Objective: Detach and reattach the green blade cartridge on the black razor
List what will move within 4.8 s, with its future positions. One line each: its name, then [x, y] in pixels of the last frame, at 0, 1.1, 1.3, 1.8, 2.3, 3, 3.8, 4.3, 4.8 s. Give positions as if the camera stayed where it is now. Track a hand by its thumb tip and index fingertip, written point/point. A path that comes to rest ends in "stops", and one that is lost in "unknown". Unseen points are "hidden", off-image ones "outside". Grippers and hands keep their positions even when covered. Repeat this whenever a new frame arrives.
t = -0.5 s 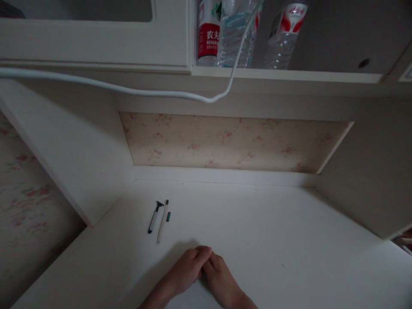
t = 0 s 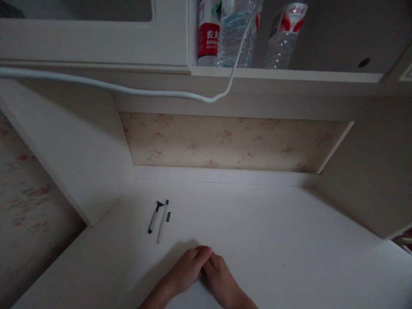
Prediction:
black razor handle: [153, 219] [153, 219] [153, 219] [153, 219] [153, 219] [153, 219] [156, 217] [161, 210] [220, 240]
green blade cartridge: [160, 203] [160, 203] [160, 203] [160, 203] [160, 203] [160, 203] [162, 204] [166, 194] [223, 215]
left hand: [212, 248]/[213, 265] [211, 247]/[213, 265] [211, 247]/[212, 265] [211, 247]/[212, 265] [211, 248]/[212, 265] [211, 249]/[213, 266] [159, 220]/[153, 221] [162, 213]/[160, 220] [217, 239]/[219, 249]
right hand: [201, 252]/[190, 257] [201, 251]/[190, 256] [201, 252]/[190, 257] [201, 252]/[190, 259] [201, 253]/[190, 257] [204, 253]/[198, 248] [204, 253]/[199, 257] [203, 251]/[198, 255] [226, 231]/[213, 234]

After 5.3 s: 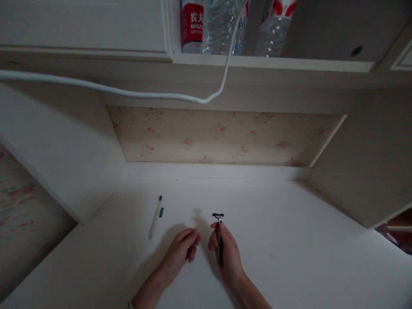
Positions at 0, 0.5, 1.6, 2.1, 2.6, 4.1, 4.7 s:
black razor handle: [220, 240] [206, 259] [207, 258] [211, 252] [211, 245] [204, 224] [209, 221]
green blade cartridge: [218, 215] [198, 230] [196, 233] [190, 228] [190, 226] [182, 232] [184, 232]
left hand: [199, 230]/[200, 242] [194, 234]/[203, 228] [195, 239]/[202, 229] [190, 233]/[196, 224] [190, 232]/[195, 223] [193, 238]/[188, 224] [194, 237]/[189, 224]
right hand: [222, 224]/[212, 228] [206, 238]/[202, 257] [206, 239]/[205, 262] [210, 233]/[208, 254] [212, 231]/[204, 232] [205, 215]/[205, 214] [205, 213]/[208, 215]

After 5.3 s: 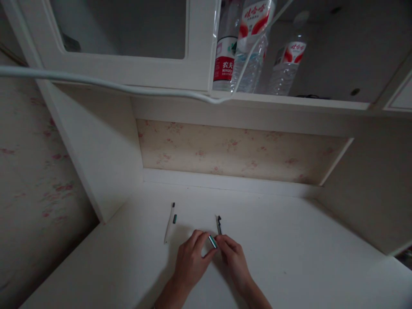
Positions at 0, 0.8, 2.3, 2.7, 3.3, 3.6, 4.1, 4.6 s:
green blade cartridge: [212, 242] [220, 252] [208, 234] [206, 233] [204, 232] stops
white toothbrush: [169, 222] [169, 222] hidden hidden [212, 252] [215, 247] [208, 252] [215, 247]
left hand: [214, 248]/[211, 235] [216, 252]/[221, 243] [200, 238]/[203, 232] [198, 238]/[202, 231] stops
right hand: [218, 238]/[213, 242] [220, 245]/[219, 251] unknown

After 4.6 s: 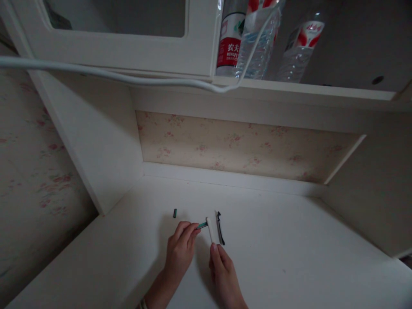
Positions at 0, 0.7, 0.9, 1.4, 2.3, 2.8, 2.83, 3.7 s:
white toothbrush: [213, 242] [212, 243] [206, 247] [210, 244] [208, 246] [206, 248] [206, 248] [211, 244]

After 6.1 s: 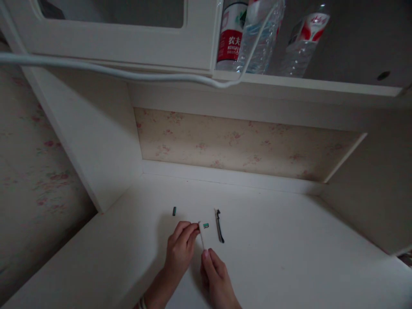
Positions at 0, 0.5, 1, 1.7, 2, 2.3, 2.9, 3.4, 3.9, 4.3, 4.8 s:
right hand: [205, 249]/[207, 267] [208, 247]/[201, 255] [209, 247]/[197, 257] [208, 247]/[196, 256] [210, 246]/[200, 253] [208, 247]/[198, 253] [209, 246]/[201, 257] stops

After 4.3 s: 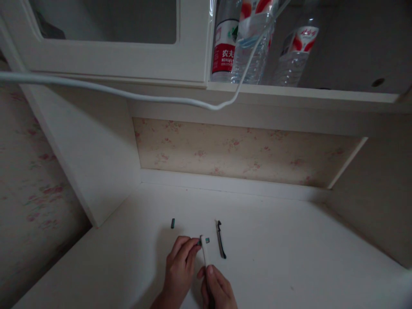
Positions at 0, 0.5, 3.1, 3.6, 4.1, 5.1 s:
white toothbrush: [206, 264] [211, 259] hidden hidden [251, 244] [293, 255]

